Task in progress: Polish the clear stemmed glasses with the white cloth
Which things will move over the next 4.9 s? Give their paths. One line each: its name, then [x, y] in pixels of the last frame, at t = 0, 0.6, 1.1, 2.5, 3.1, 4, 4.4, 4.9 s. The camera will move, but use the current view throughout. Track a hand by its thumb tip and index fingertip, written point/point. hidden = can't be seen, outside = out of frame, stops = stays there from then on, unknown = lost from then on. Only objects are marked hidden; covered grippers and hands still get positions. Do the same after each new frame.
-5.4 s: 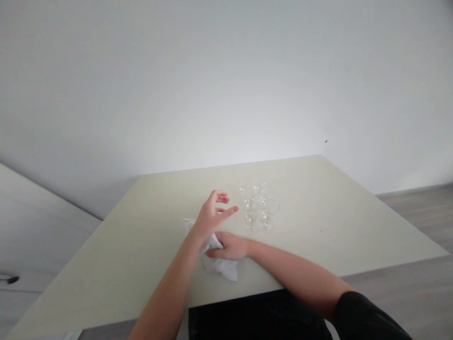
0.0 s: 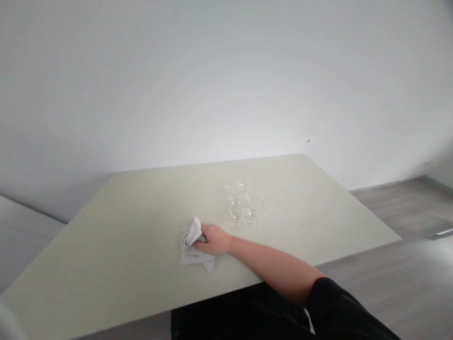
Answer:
white cloth: [193, 246] [200, 252] [205, 257] [208, 262] [208, 261] [193, 248] stops
clear stemmed glass: [236, 210] [236, 210] [236, 210] [236, 210] [229, 209] [154, 213] [156, 214] hidden
clear stemmed glass: [255, 209] [255, 209] [255, 209] [255, 209] [245, 202] [179, 201] [180, 202] [175, 199]
clear stemmed glass: [230, 189] [227, 189] [224, 189] [136, 202] [136, 202] hidden hidden hidden
clear stemmed glass: [245, 189] [245, 189] [236, 185] [156, 197] [156, 197] hidden hidden hidden

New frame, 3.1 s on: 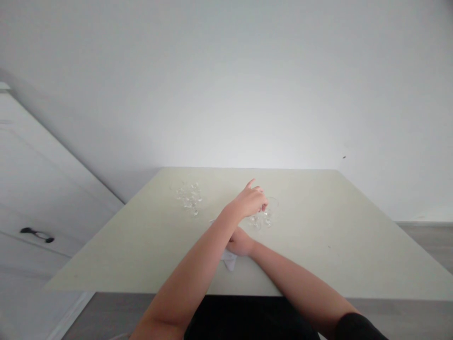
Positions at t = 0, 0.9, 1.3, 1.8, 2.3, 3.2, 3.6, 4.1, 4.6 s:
white cloth: [229, 259] [217, 244] [218, 244] [219, 244] [252, 220] [247, 232] [255, 229] [253, 228] [263, 215]
clear stemmed glass: [255, 213] [191, 205] [193, 206] hidden hidden hidden hidden hidden hidden
clear stemmed glass: [270, 210] [212, 198] [213, 199] [211, 195] [211, 195] [211, 195] [211, 195] [239, 192] [248, 208]
left hand: [258, 208]/[260, 213] [202, 198]/[206, 200] [203, 197]/[208, 199] [199, 190]/[208, 186] [253, 207]/[250, 209] [240, 202]/[239, 200] [218, 196]/[217, 193] [242, 201]/[241, 198] [256, 206]/[242, 199]
right hand: [219, 241]/[215, 237] [219, 242]/[216, 235] [219, 242]/[216, 235] [219, 240]/[217, 232] [253, 212]/[256, 207] [254, 214]/[258, 223] [268, 207]/[272, 217] [272, 204]/[274, 213] [278, 198]/[267, 206]

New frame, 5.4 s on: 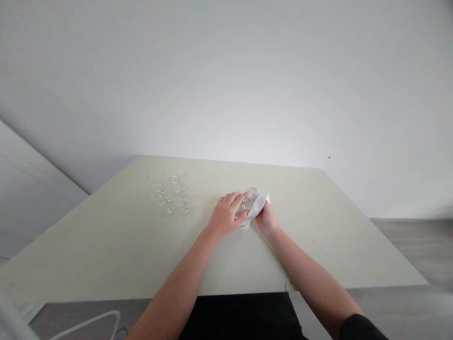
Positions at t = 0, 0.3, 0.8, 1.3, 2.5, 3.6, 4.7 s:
white cloth: [255, 211] [250, 220] [251, 218] [247, 213] [255, 219] [249, 213] [250, 213]
clear stemmed glass: [248, 200] [251, 199] [250, 203] [248, 204] [251, 210] [247, 209] [247, 208]
left hand: [246, 211]/[249, 196] [234, 205]/[232, 211] [229, 203]/[229, 209] [228, 201]/[227, 209] [237, 205]/[235, 210] [229, 197]/[231, 207] [230, 200]/[230, 207]
right hand: [261, 195]/[253, 195] [269, 192]/[259, 193] [256, 206]/[257, 191] [251, 203]/[255, 192] [255, 198]/[252, 201] [242, 218]/[248, 200] [244, 217]/[250, 199]

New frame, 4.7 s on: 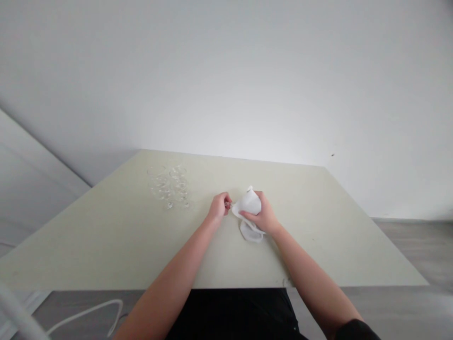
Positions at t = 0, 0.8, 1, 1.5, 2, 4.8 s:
white cloth: [248, 210] [252, 216] [257, 211] [247, 221] [250, 222] [247, 226]
clear stemmed glass: [246, 204] [245, 199] [247, 202] [244, 211] [245, 214] [240, 200]
left hand: [229, 196]/[229, 203] [226, 195]/[224, 201] [227, 196]/[226, 201] [228, 196]/[227, 204] [229, 194]/[228, 204] [237, 195]/[244, 196]
right hand: [242, 213]/[249, 196] [262, 194]/[253, 192] [274, 189]/[254, 196] [246, 215]/[245, 203] [244, 215]/[245, 211] [237, 221]/[238, 226]

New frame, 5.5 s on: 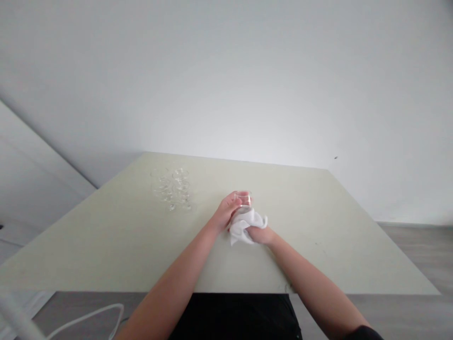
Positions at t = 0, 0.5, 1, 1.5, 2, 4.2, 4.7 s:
white cloth: [245, 226] [247, 226] [249, 219] [250, 214] [251, 218] [253, 218] [259, 207]
clear stemmed glass: [242, 201] [242, 201] [243, 200] [232, 190] [239, 194] [268, 182] [268, 182]
clear stemmed glass: [186, 194] [186, 194] [186, 194] [186, 194] [186, 194] [198, 191] [243, 200]
left hand: [242, 201]/[247, 195] [246, 203]/[248, 195] [246, 205]/[246, 191] [233, 194]/[228, 180] [245, 203]/[237, 184] [208, 200]/[208, 199] [243, 212]/[249, 198]

